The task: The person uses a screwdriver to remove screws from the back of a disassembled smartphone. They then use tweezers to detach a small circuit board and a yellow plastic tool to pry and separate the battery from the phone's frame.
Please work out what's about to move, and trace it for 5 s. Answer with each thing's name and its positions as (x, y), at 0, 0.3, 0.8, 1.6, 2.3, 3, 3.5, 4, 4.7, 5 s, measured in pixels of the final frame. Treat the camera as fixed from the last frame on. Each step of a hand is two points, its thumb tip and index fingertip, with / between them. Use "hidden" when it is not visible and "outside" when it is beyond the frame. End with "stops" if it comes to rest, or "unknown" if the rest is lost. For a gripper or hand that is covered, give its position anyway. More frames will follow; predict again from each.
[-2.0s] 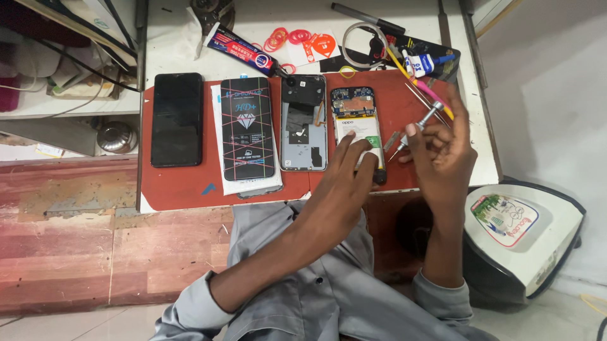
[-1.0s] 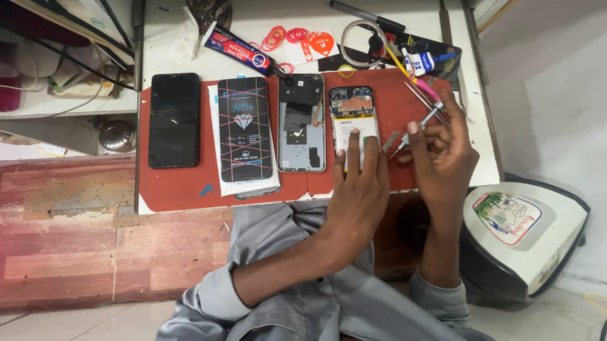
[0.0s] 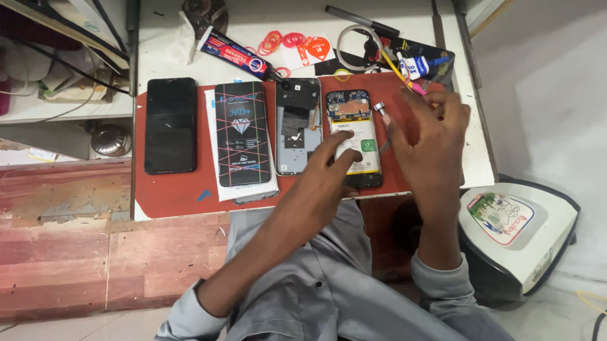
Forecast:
opened smartphone with exposed battery: (354, 138) (354, 138) (359, 141) (262, 209) (285, 237) (309, 243) (305, 243) (250, 224) (221, 188) (212, 186)
small black speaker module: (364, 180) (364, 180) (353, 189) (300, 171) hidden hidden hidden (296, 173) (297, 177) (306, 177)
left hand: (346, 189)/(358, 155) (348, 193)/(341, 169) (358, 199)/(306, 121) (280, 195)/(278, 157) (301, 222)/(296, 180) (325, 216)/(300, 187) (319, 205)/(297, 183) (266, 219)/(260, 173) (213, 189)/(234, 147) (208, 184)/(227, 146)
right hand: (387, 120)/(404, 94) (350, 107)/(356, 91) (370, 129)/(389, 64) (321, 167)/(315, 146) (308, 179)/(303, 165) (306, 173)/(313, 181) (299, 175)/(314, 183) (312, 160)/(300, 155) (316, 174)/(310, 159) (322, 170)/(317, 155)

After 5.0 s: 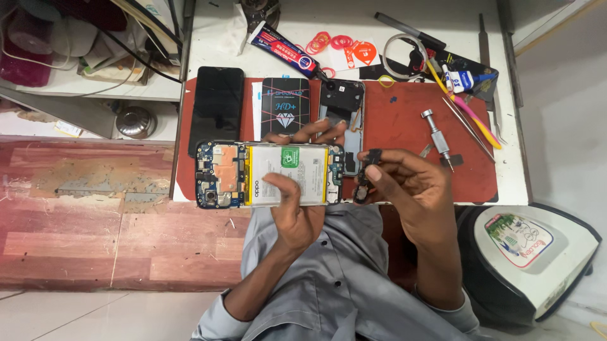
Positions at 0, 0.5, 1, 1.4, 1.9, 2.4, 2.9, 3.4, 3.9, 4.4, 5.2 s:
opened smartphone with exposed battery: (270, 175) (265, 174) (252, 177) (265, 177) (296, 153) (345, 123) (340, 126) (340, 129) (341, 131) stops
small black speaker module: (366, 176) (395, 145) (358, 125) (340, 103) (331, 104) stops
small blue circuit board: (337, 169) (332, 184) (316, 193) (324, 196) (335, 209) (359, 192) (359, 192) (360, 193) (363, 194) stops
left hand: (271, 173)/(291, 138) (258, 169)/(289, 139) (274, 171)/(284, 150) (291, 172)/(297, 152) (284, 137)/(335, 128) (339, 173)/(333, 147) (340, 198)/(348, 181) (329, 197)/(342, 176) (329, 197)/(344, 176) (332, 197)/(348, 180) (343, 207)/(342, 188)
right hand: (373, 171)/(367, 156) (405, 141)/(415, 117) (379, 119)/(380, 106) (348, 109)/(361, 105) (380, 166)/(348, 164) (382, 158)/(360, 139) (372, 164)/(355, 147) (368, 165)/(359, 144) (369, 164)/(359, 145) (370, 164)/(361, 146) (380, 167)/(365, 151)

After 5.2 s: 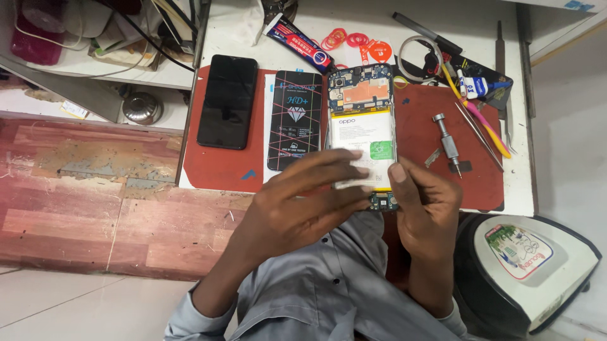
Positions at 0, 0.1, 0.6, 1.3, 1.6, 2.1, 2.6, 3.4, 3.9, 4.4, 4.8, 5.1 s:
opened smartphone with exposed battery: (362, 137) (362, 138) (361, 141) (352, 160) (355, 160) (354, 161) (353, 159) (359, 158) (335, 184) (281, 161) (281, 173) (285, 190)
metal tweezers: (479, 136) (479, 136) (479, 136) (479, 136) (479, 136) (479, 136) (479, 136) (479, 136) (479, 136) (479, 136) (466, 123) (468, 125)
small blue circuit board: (381, 202) (381, 202) (381, 200) (387, 206) (388, 203) (384, 205) (385, 204) (385, 210) (386, 233) (348, 174) (362, 174) (367, 177)
left hand: (362, 209)/(363, 189) (363, 213)/(364, 195) (354, 202)/(366, 185) (351, 204)/(373, 187) (353, 198)/(375, 184) (351, 200)/(368, 190) (363, 209)/(374, 193) (360, 186)/(358, 169) (347, 197)/(359, 142) (281, 152)/(301, 127) (304, 181)/(304, 137) (317, 201)/(308, 142)
right hand: (398, 172)/(384, 155) (396, 172)/(383, 155) (393, 171)/(378, 155) (395, 171)/(374, 172) (399, 168)/(377, 171) (394, 171)/(373, 171) (392, 173)/(373, 173) (402, 173)/(381, 162) (392, 191)/(371, 186) (486, 138)/(489, 122) (472, 140)/(483, 137) (481, 133)/(483, 131)

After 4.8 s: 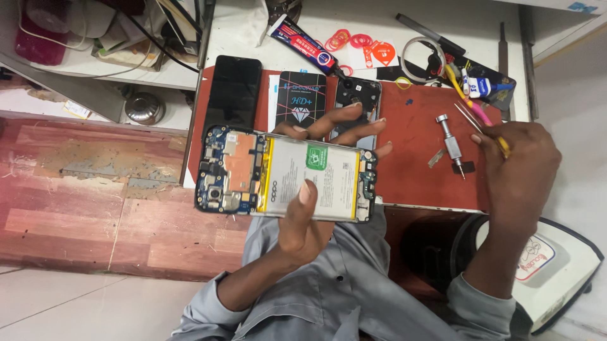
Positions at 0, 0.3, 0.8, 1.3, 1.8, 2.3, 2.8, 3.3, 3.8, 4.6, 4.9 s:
opened smartphone with exposed battery: (286, 174) (290, 192) (291, 202) (277, 225) (280, 237) (301, 241) (289, 240) (283, 231) (279, 225) (296, 213) (296, 217)
metal tweezers: (473, 123) (476, 125) (429, 158) (376, 195) (374, 200) (365, 194) (364, 194) (373, 195) (405, 178) hidden hidden
small blue circuit board: (368, 176) (374, 180) (372, 174) (355, 169) (353, 172) (349, 174) (348, 174) (355, 173) (354, 173) (388, 194) (393, 196)
left hand: (310, 183)/(309, 137) (323, 204)/(314, 143) (334, 210)/(313, 144) (352, 216)/(296, 190) (353, 209)/(292, 196) (356, 200)/(295, 215) (354, 205)/(286, 210) (350, 212)/(285, 197) (350, 209)/(284, 197) (365, 195)/(347, 176) (364, 192)/(357, 180)
right hand: (478, 140)/(489, 137) (488, 133)/(490, 131) (427, 197)/(423, 184) (386, 212)/(390, 201) (383, 220)/(387, 206) (371, 208)/(380, 200) (370, 205)/(381, 196) (378, 207)/(385, 198) (398, 200)/(403, 164) (405, 195)/(423, 195) (414, 189)/(434, 188)

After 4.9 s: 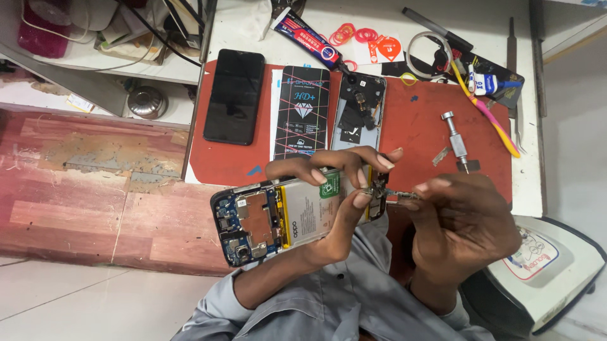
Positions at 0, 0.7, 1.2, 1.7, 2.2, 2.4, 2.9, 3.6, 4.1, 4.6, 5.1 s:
opened smartphone with exposed battery: (299, 214) (297, 215) (300, 216) (303, 204) (304, 204) (303, 205) (304, 202) (317, 188) (330, 185) (325, 175) (290, 184)
metal tweezers: hidden (463, 270) (457, 261) (454, 265) (454, 271) (454, 269) (454, 266) (495, 218) (471, 202) (491, 150) (398, 212)
small blue circuit board: (396, 193) (399, 201) (399, 199) (397, 201) (397, 203) (396, 202) (399, 201) (428, 157) (402, 152) (384, 147) (338, 124)
left hand: (368, 188)/(361, 176) (368, 200)/(339, 181) (372, 196)/(371, 187) (371, 195)/(369, 180) (373, 198)/(372, 178) (374, 198)/(375, 180) (369, 196)/(372, 174) (320, 184)/(367, 146) (320, 173)/(390, 150) (317, 153)/(379, 138) (296, 177)/(331, 118)
right hand: (418, 186)/(439, 185) (427, 223)/(438, 215) (424, 201)/(439, 202) (421, 211)/(436, 210) (422, 224)/(431, 219) (419, 224)/(429, 217) (421, 210)/(435, 214) (439, 179)/(453, 180) (412, 173)/(425, 168) (480, 143)/(491, 124) (391, 221)/(398, 205)

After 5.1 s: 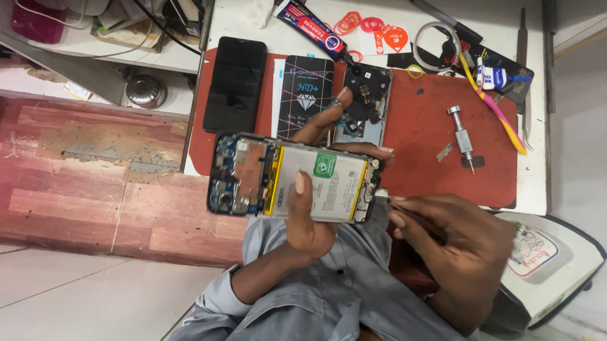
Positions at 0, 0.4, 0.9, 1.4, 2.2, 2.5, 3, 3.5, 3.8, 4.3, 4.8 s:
opened smartphone with exposed battery: (294, 180) (295, 215) (298, 226) (292, 216) (291, 209) (288, 207) (290, 206) (287, 176) (291, 166) (292, 170) (273, 166)
metal tweezers: (403, 208) (385, 204) (380, 197) (380, 194) (380, 196) (381, 196) (379, 196) (384, 195) (381, 196) (393, 195) hidden
small blue circuit board: (345, 117) (343, 137) (341, 145) (331, 135) (327, 129) (326, 128) (325, 128) (326, 118) (328, 112) (332, 114) (309, 111)
left hand: (301, 173)/(337, 111) (309, 213)/(338, 133) (317, 224)/(332, 144) (305, 208)/(320, 132) (299, 203)/(321, 121) (297, 202)/(319, 124) (295, 198)/(316, 121) (280, 169)/(312, 106) (269, 153)/(317, 102) (274, 159)/(321, 102) (251, 157)/(299, 104)
right hand: (396, 217)/(403, 201) (380, 212)/(381, 200) (378, 206)/(378, 194) (376, 203)/(378, 189) (385, 204)/(386, 188) (385, 204)/(387, 189) (383, 202)/(382, 187) (393, 199)/(390, 183) (389, 196)/(392, 180) (410, 189)/(410, 179) (480, 125)/(483, 113)

